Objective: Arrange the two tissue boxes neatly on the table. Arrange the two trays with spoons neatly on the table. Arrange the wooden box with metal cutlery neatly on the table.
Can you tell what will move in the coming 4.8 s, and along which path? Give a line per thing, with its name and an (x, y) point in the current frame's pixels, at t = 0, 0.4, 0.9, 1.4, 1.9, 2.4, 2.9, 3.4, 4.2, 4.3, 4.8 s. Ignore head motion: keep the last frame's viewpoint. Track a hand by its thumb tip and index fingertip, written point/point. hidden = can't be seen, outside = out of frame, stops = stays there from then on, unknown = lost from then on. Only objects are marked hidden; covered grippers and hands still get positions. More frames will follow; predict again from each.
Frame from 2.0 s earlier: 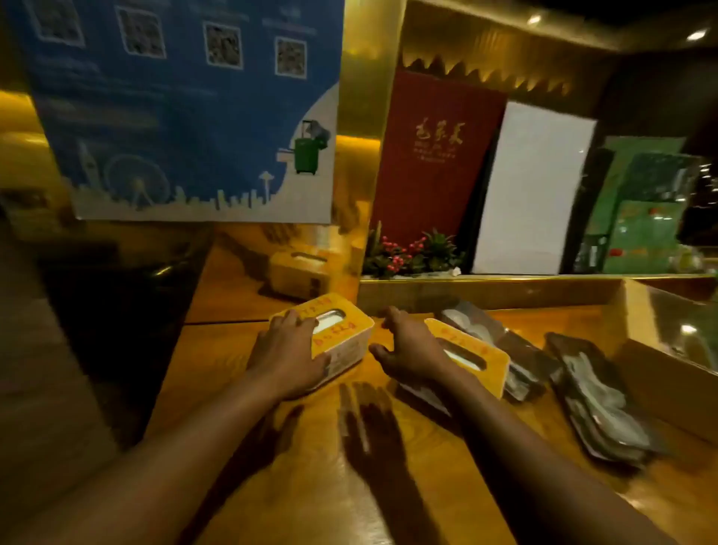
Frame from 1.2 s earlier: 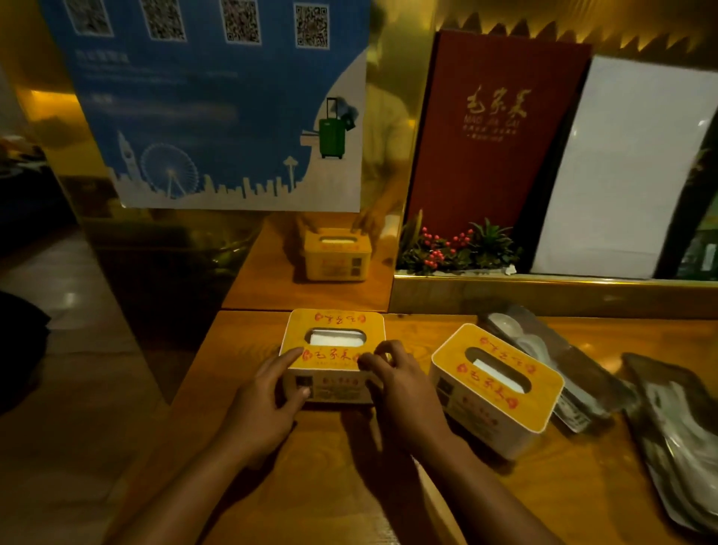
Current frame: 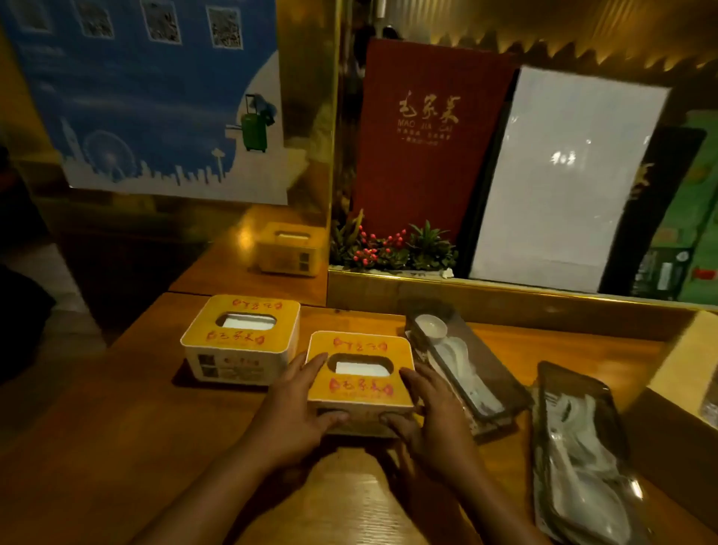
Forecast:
white tissue box with yellow lid: (361, 381) (356, 378) (345, 370) stops
gray tray with white spoons and small dish: (462, 366) (462, 366) (453, 375) (454, 391) stops
gray tray with white spoons and ladle: (581, 455) (581, 455) (581, 455) (581, 455) (570, 448) (556, 409) (573, 420) (580, 410) stops
wooden cutlery box with clear lid: (684, 416) (684, 416) (684, 416) (684, 416) (684, 416) (684, 416) (684, 416) outside (695, 422) (683, 415) (700, 414)
left hand: (349, 414)/(325, 344) (338, 410)/(320, 343) (455, 423)/(451, 379) (461, 458)/(463, 416) (588, 505)/(562, 462) (597, 492)/(576, 440) (616, 489)/(585, 434) outside/(697, 413) (704, 400)/(682, 375) (684, 394)/(679, 371) (665, 379)/(656, 353)
right hand: (384, 415)/(404, 363) (395, 424)/(406, 355) (474, 445)/(471, 392) (474, 476)/(476, 416) outside/(598, 457) (613, 492)/(599, 422) (714, 533)/(678, 450) outside outside outside outside

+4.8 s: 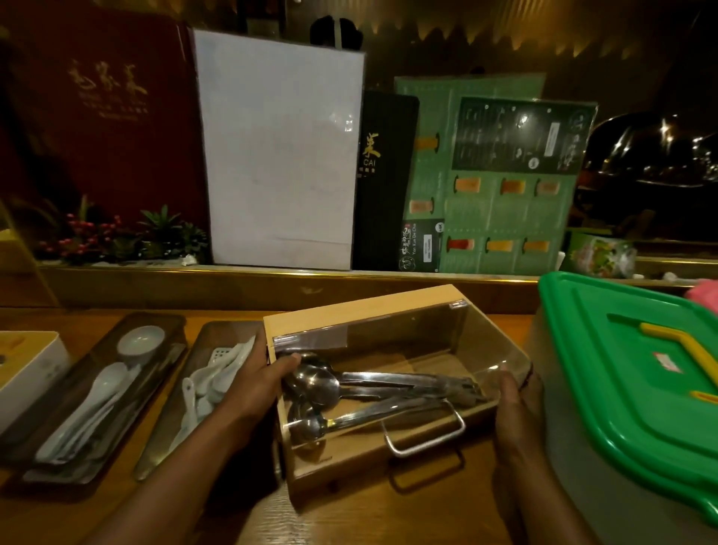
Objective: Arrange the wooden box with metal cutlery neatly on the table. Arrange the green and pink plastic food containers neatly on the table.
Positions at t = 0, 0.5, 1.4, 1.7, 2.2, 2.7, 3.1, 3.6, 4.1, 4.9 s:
gray tray with white spoons and ladle: (202, 391) (202, 391) (223, 384) (218, 385) (183, 403) (183, 403) (183, 403) hidden hidden hidden
plastic container with green lid: (634, 399) (634, 399) (634, 399) (634, 399) (634, 399) (699, 442) (680, 411) (668, 392) (659, 395) outside
plastic container with pink lid: (705, 294) (705, 294) (705, 294) (705, 294) (705, 294) (705, 294) (705, 294) (705, 294) (705, 294) outside
left hand: (297, 354)/(298, 327) (303, 337)/(307, 311) (257, 414)/(235, 364) (244, 424)/(225, 368) (279, 371)/(267, 336) outside/(603, 431) outside/(617, 436) (692, 493)/(597, 413) (666, 524)/(614, 500) outside
right hand: (501, 365)/(513, 354) (501, 394)/(531, 385) (445, 414)/(465, 386) (438, 420)/(456, 386) (538, 512)/(535, 471) outside outside outside outside outside

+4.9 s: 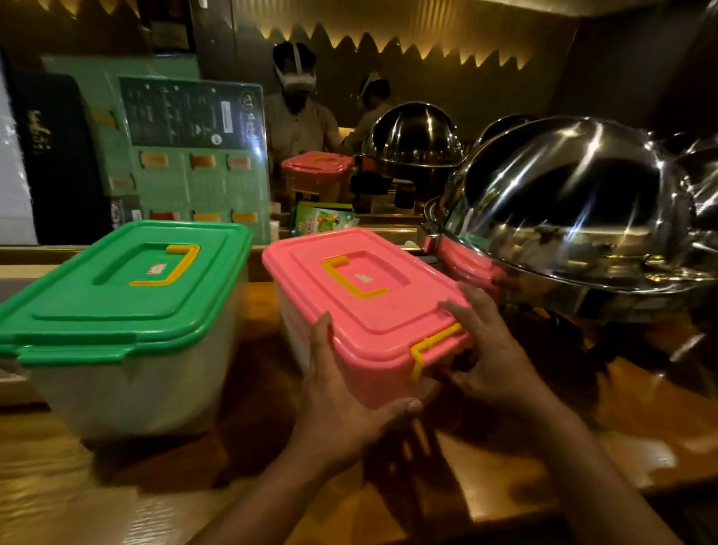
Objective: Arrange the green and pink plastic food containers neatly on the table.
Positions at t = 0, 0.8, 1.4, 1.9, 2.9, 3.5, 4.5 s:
plastic container with green lid: (129, 320) (129, 320) (129, 320) (129, 320) (129, 320) (141, 312) (215, 284)
plastic container with pink lid: (365, 315) (367, 305) (362, 294) (357, 290) (370, 279) stops
left hand: (421, 410)/(325, 306) (357, 364)/(307, 278) (345, 340)/(306, 260) (344, 333)/(307, 255) (291, 357)/(296, 311) (71, 299)/(45, 283) (179, 295)/(154, 257)
right hand: (433, 372)/(441, 298) (398, 350)/(420, 301) (400, 338)/(405, 285) (397, 331)/(404, 278) (318, 300)/(318, 269) (152, 349)/(193, 320) (251, 309)/(275, 282)

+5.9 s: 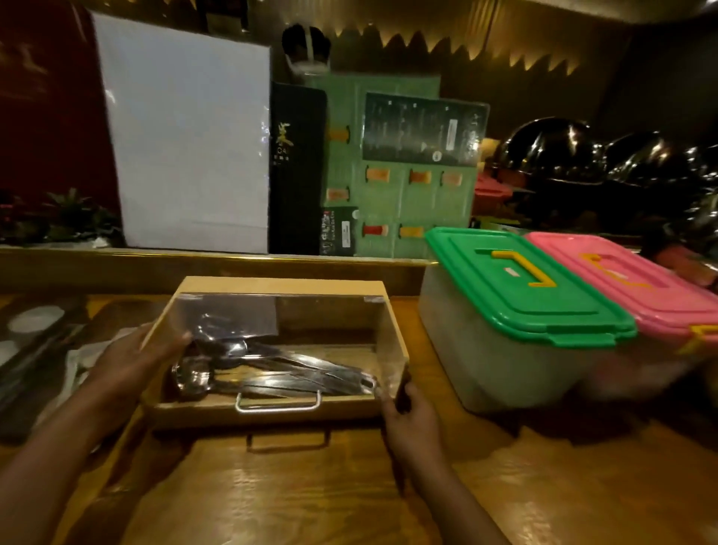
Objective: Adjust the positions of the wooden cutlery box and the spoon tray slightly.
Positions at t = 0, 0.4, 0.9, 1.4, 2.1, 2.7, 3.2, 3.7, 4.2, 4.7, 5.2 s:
gray tray with white spoons and ladle: (88, 365) (88, 365) (88, 365) (88, 365) (88, 365) (88, 365) (88, 365) (88, 365) (63, 376) (159, 350) (210, 344)
wooden cutlery box with clear lid: (280, 351) (301, 346) (342, 334) (342, 334) (347, 328) (350, 325) (351, 324) (362, 327) stops
left hand: (188, 336)/(179, 332) (219, 336)/(210, 317) (271, 315)/(261, 301) (274, 315)/(259, 300) (278, 308)/(265, 297) (277, 339)/(250, 306) (280, 337)/(258, 312) (162, 408)/(140, 367) (31, 404)/(25, 381) (130, 379)/(139, 355) (182, 371)/(182, 344)
right hand: (381, 383)/(385, 375) (403, 371)/(407, 364) (437, 361)/(442, 365) (440, 364)/(454, 360) (442, 356)/(446, 355) (430, 368)/(433, 331) (427, 374)/(433, 331) (337, 392)/(333, 364) (51, 459)/(84, 388) (157, 431)/(175, 385) (215, 434)/(225, 376)

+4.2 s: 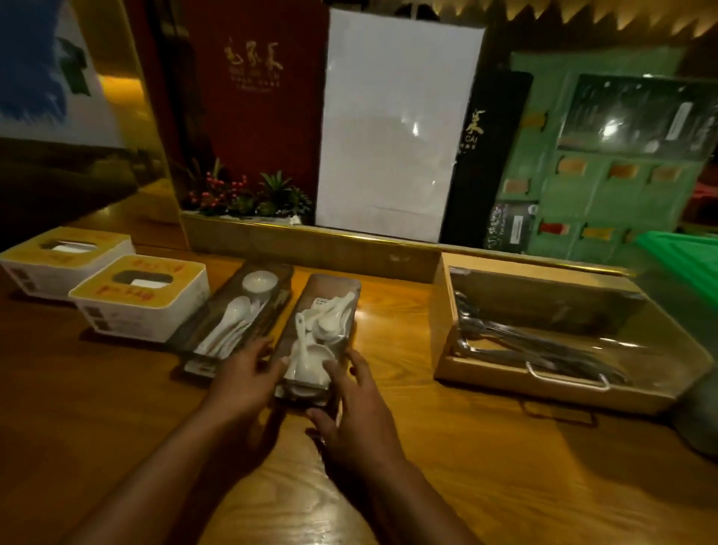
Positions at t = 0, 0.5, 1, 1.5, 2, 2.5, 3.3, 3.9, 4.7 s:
gray tray with white spoons and small dish: (236, 317) (236, 317) (236, 317) (236, 317) (240, 314) (299, 325) (347, 323) stops
gray tray with white spoons and ladle: (317, 337) (372, 324) (405, 325) stops
left hand: (291, 356)/(276, 334) (355, 348)/(355, 326) (395, 348)/(388, 322) (375, 336)/(357, 312) (215, 308)/(217, 283) (275, 344)/(269, 289) (332, 338)/(331, 291) (329, 338)/(334, 288) (327, 325)/(314, 282)
right hand: (313, 406)/(331, 351) (374, 399)/(388, 360) (417, 412)/(425, 359) (398, 394)/(416, 356) (188, 377)/(215, 324) (276, 372)/(294, 339) (337, 395)/(353, 349) (340, 391)/(351, 346) (338, 377)/(353, 335)

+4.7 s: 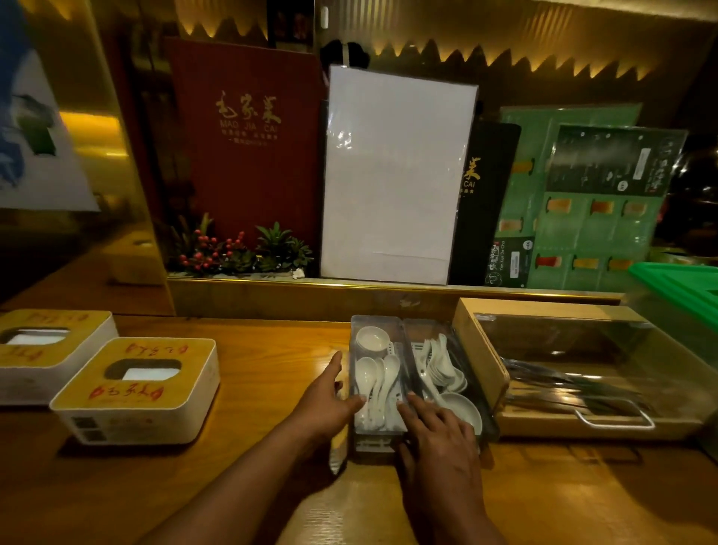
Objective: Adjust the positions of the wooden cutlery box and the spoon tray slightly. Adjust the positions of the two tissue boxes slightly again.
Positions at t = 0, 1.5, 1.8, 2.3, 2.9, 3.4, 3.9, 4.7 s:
white tissue box with yellow lid: (43, 352) (43, 352) (43, 352) (43, 352) (11, 350) (97, 335) (191, 327) (204, 327)
white tissue box with yellow lid: (140, 388) (305, 337) (307, 336) stops
left hand: (366, 396)/(340, 346) (260, 353)/(256, 314) (267, 349)/(262, 314) (253, 361)/(248, 313) outside (64, 358)/(71, 312) (161, 346)/(165, 307) (175, 347)/(177, 308)
right hand: (388, 455)/(396, 403) (316, 352)/(338, 323) (323, 349)/(342, 320) (314, 353)/(338, 319) (35, 380)/(62, 341) (130, 358)/(154, 337) (213, 351)/(236, 333) (226, 348)/(250, 326)

